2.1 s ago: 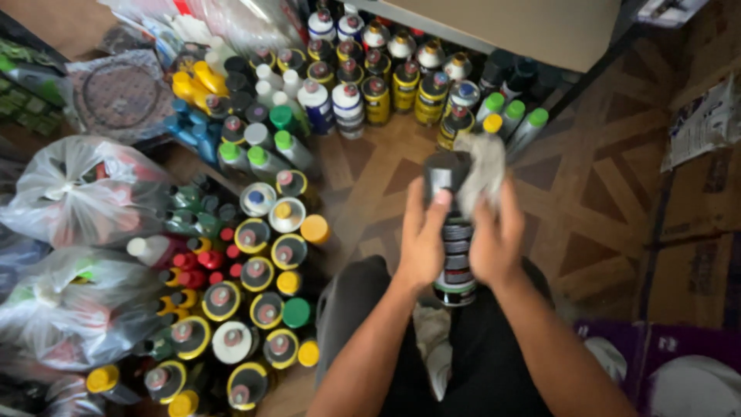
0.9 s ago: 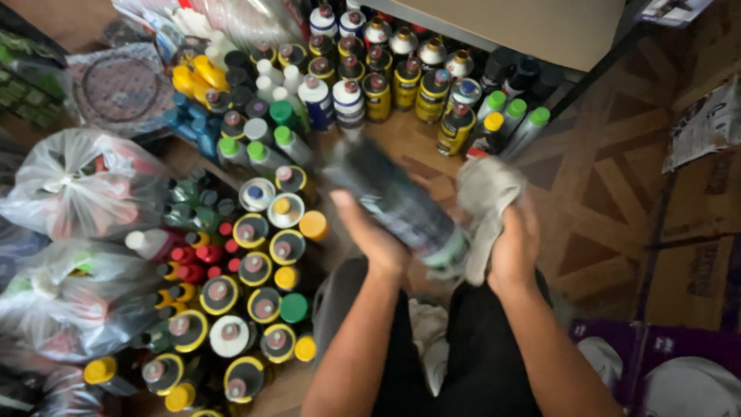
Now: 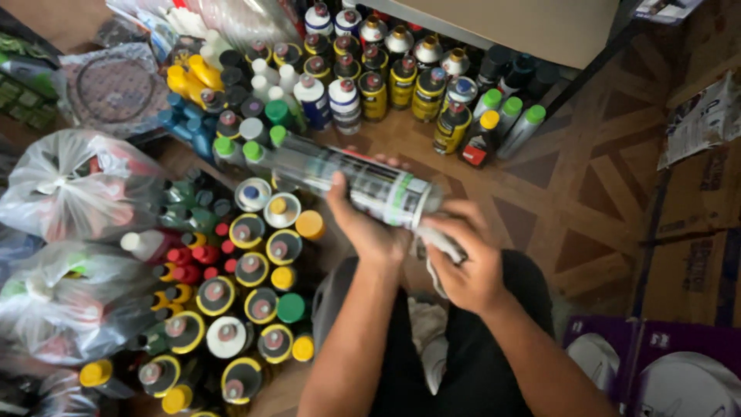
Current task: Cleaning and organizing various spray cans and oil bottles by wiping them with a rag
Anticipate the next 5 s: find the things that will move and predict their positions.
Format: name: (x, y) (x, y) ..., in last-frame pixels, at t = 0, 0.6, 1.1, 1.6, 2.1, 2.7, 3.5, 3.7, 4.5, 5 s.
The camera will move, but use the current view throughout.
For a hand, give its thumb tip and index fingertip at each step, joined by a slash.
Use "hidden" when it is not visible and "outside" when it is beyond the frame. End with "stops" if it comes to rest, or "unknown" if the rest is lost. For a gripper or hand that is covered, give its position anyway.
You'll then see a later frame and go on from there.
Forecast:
black spray can with dark cap: (357, 185) (362, 181) (407, 189) (465, 209) (392, 192) (293, 203) (332, 272) (332, 274) (323, 291) (315, 260)
off-white rag: (440, 246) (470, 207) (459, 225) (453, 215) (456, 213) (478, 244) (478, 250) (478, 251) (571, 211) (539, 182)
left hand: (329, 171)/(355, 149) (379, 175)/(378, 160) (429, 198)/(419, 181) (430, 188)/(463, 196) (391, 197)/(402, 166) (333, 226)/(307, 182) (345, 274)/(321, 261) (342, 277)/(322, 258) (324, 277)/(314, 248) (339, 283)/(333, 269)
right hand: (424, 237)/(424, 219) (468, 222)/(475, 199) (456, 218)/(464, 199) (439, 225)/(435, 201) (429, 246)/(443, 192) (506, 199)/(491, 189) (498, 202)/(482, 188) (501, 204)/(486, 189) (653, 144)/(628, 140) (536, 160)/(551, 140)

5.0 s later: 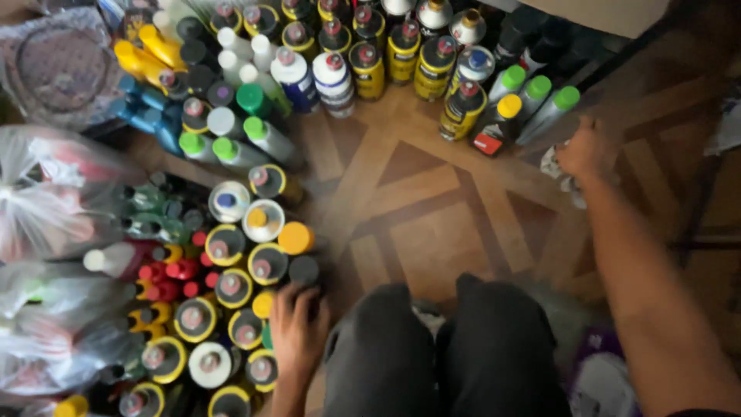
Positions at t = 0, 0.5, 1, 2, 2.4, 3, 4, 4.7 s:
off-white rag: (563, 171) (565, 149) (587, 214) (396, 317) (435, 212) (447, 253) (397, 296) (490, 271)
grey Havoline oil bottle with green cap: (546, 116) (556, 125) (553, 194) (386, 252) (421, 296) (419, 297) (427, 268) (415, 264)
left hand: (323, 305)/(315, 291) (304, 348)/(296, 344) (303, 341)/(288, 325) (354, 255)/(369, 219) (418, 305)/(405, 237) (373, 291)/(389, 248) (387, 278)/(387, 240) (349, 248)/(378, 224)
right hand: (561, 145)/(583, 121) (563, 120)/(583, 100) (572, 183)/(582, 163) (403, 350)/(419, 332) (432, 228)/(446, 221) (448, 286)/(450, 256) (412, 304)/(384, 278) (483, 284)/(484, 250)

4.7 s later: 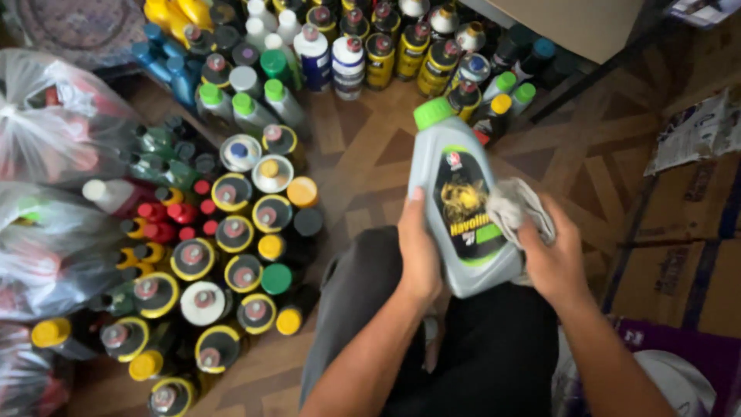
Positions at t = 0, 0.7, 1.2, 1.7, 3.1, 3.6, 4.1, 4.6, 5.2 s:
off-white rag: (521, 214) (485, 278) (494, 262) (547, 180) (496, 241) (580, 172) (543, 196) (567, 220) (531, 241)
grey Havoline oil bottle with green cap: (465, 203) (451, 194) (496, 211) (497, 215) (476, 206) (508, 248) (496, 253) (505, 259) (472, 216)
left hand: (416, 183)/(430, 174) (398, 206)/(436, 186) (442, 215)/(479, 214) (461, 240)/(478, 213) (435, 203)/(474, 203) (477, 230)/(504, 194) (494, 247)/(482, 193) (514, 287)/(494, 204) (441, 204)/(448, 178)
right hand: (516, 224)/(516, 200) (468, 306)/(462, 266) (482, 262)/(472, 245) (538, 172)/(538, 152) (478, 251)/(481, 216) (554, 163)/(555, 143) (520, 206)/(525, 178) (515, 257)/(535, 187) (481, 282)/(527, 214)

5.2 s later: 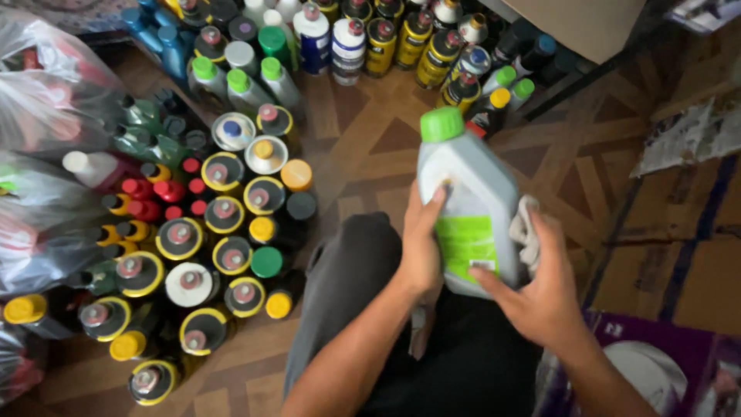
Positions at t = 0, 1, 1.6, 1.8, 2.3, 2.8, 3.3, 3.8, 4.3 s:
off-white rag: (527, 235) (559, 209) (625, 226) (577, 175) (502, 208) (533, 174) (534, 192) (540, 161) (486, 329)
grey Havoline oil bottle with green cap: (469, 208) (457, 206) (430, 194) (440, 196) (482, 212) (484, 225) (487, 257) (494, 254) (495, 249)
left hand: (439, 195)/(445, 170) (418, 215)/(460, 193) (380, 198)/(418, 177) (392, 202)/(431, 182) (440, 214)/(472, 209) (443, 215)/(482, 213) (469, 226)/(483, 175) (474, 231)/(480, 171) (465, 232)/(480, 177)
right hand: (475, 275)/(524, 208) (607, 238)/(613, 184) (636, 233)/(672, 202) (583, 221)/(614, 192) (496, 240)/(498, 222) (528, 223)/(508, 203) (514, 235)/(509, 217) (534, 192)/(525, 166) (476, 360)/(471, 346)

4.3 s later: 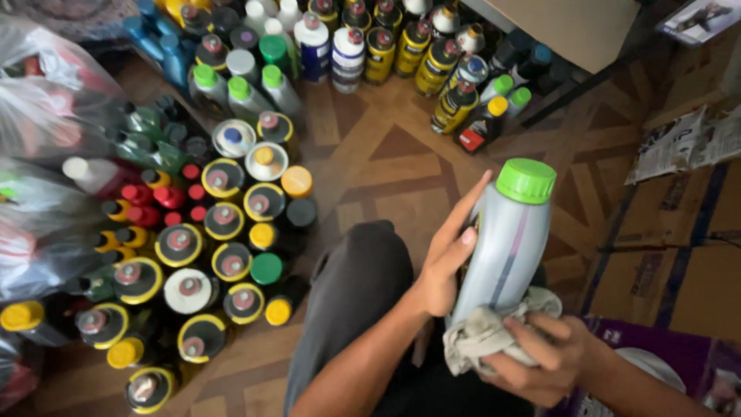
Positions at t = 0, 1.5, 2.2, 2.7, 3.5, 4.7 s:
off-white rag: (492, 334) (569, 239) (563, 230) (560, 225) (560, 217) (585, 226)
grey Havoline oil bottle with green cap: (504, 253) (510, 276) (512, 272) (510, 270) (510, 273) (519, 293)
left hand: (475, 235)/(489, 181) (495, 253)/(507, 208) (488, 244)/(499, 208) (487, 246)/(499, 210) (486, 246)/(499, 212) (524, 332)/(532, 231)
right hand: (482, 365)/(477, 351) (559, 272)/(572, 223) (550, 237)/(544, 210) (547, 239)/(541, 212) (550, 240)/(546, 211) (575, 243)/(574, 221)

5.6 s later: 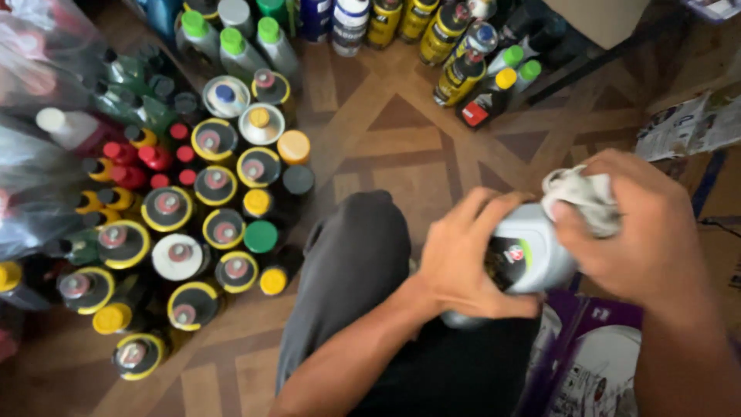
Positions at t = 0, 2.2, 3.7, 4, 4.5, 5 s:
off-white rag: (584, 199) (522, 245) (470, 230) (463, 173) (450, 127) (462, 153)
grey Havoline oil bottle with green cap: (521, 257) (300, 161) hidden (285, 113) stops
black oil bottle with yellow cap and red label: (487, 100) (487, 100) (487, 100) (487, 100) (457, 95) (451, 127)
left hand: (532, 301)/(525, 199) (346, 198)/(272, 111) (296, 121)/(296, 121) (347, 137)/(348, 113) (450, 120)/(439, 95) (448, 143)/(440, 126)
right hand: (561, 214)/(573, 195) (512, 260)/(515, 244) (472, 224)/(484, 213) (460, 147)/(462, 144) (449, 106)/(465, 92) (464, 129)/(464, 119)

